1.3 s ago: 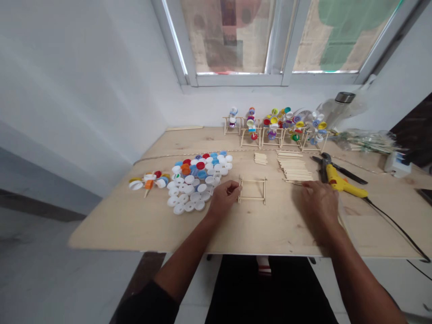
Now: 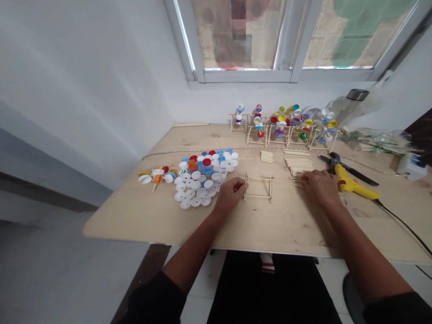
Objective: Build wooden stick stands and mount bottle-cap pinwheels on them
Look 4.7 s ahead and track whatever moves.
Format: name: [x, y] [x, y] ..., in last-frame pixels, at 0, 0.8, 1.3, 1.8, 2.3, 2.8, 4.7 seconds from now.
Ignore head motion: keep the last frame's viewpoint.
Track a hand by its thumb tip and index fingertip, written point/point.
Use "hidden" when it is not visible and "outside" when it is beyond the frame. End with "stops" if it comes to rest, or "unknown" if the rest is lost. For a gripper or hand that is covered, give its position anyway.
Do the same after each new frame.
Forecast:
yellow hot glue gun: [348, 183] [348, 183] [348, 183] [348, 183] [348, 183] [348, 183] [319, 192]
thin wooden stick: [298, 183] [296, 190] [301, 184] [304, 186] [308, 188] stops
right hand: [304, 179]/[304, 182] [305, 193]/[304, 194] [309, 186]/[308, 188] [289, 192]/[284, 192] [278, 199]/[274, 198] [285, 201]/[279, 197] [309, 201]/[304, 199]

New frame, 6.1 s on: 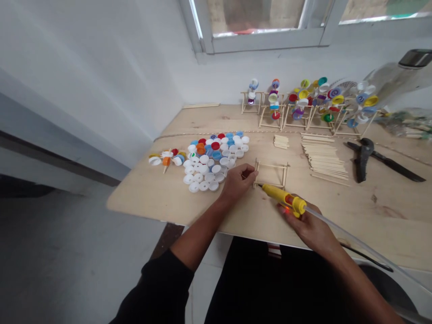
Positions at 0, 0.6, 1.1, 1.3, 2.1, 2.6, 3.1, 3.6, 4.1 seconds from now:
yellow hot glue gun: [286, 200] [288, 198] [287, 197] [287, 197] [283, 195] [280, 192] stops
right hand: [281, 209]/[278, 204] [282, 207]/[278, 202] [279, 204]/[277, 200] [278, 204]/[277, 200] [276, 203]/[274, 196] [274, 199]/[274, 197] [273, 199]/[274, 201] [274, 198]/[274, 197] [274, 197]/[275, 198]

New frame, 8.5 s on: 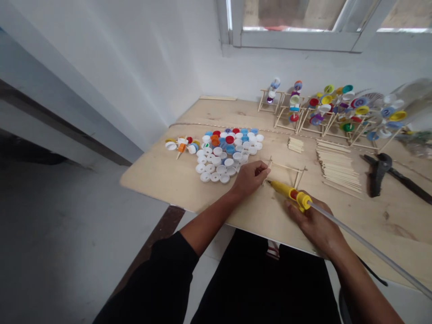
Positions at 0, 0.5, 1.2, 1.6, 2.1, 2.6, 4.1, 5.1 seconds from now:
yellow hot glue gun: [294, 195] [306, 191] [313, 146] [298, 149] [293, 150] [292, 151] [292, 153] [290, 154]
right hand: [288, 202]/[286, 196] [297, 196]/[299, 202] [302, 155]/[309, 164] [292, 160]/[305, 165] [289, 161]/[298, 165] [290, 161]/[297, 164] [291, 162]/[297, 164] [288, 164]/[288, 163]

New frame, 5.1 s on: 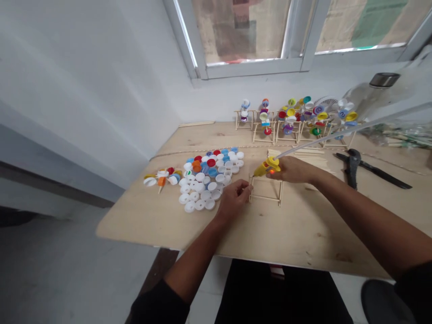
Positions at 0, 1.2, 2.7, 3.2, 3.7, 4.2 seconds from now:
yellow hot glue gun: [269, 167] [266, 167] [265, 167] [268, 168] [268, 167] [277, 158]
right hand: [268, 176]/[269, 175] [266, 178]/[265, 176] [267, 178]/[262, 178] [270, 177]/[265, 175] [270, 177]/[266, 174] [274, 169]/[272, 170]

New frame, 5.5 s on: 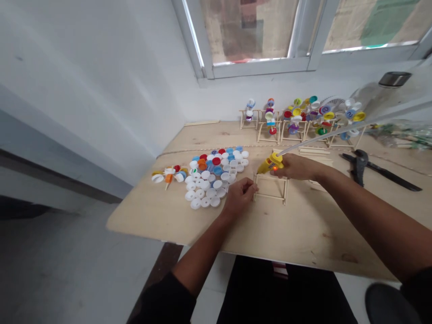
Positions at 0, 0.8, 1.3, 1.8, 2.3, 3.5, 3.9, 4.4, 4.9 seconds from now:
yellow hot glue gun: [273, 163] [275, 164] [272, 164] [270, 164] [269, 163] [414, 166] [391, 172] [380, 179] [386, 182]
right hand: [272, 174]/[274, 176] [276, 175]/[279, 175] [271, 176]/[278, 176] [271, 175]/[279, 176] [272, 173]/[282, 176] [396, 175]/[397, 167] [398, 183]/[390, 177] [391, 190]/[391, 178] [303, 185]/[299, 182]

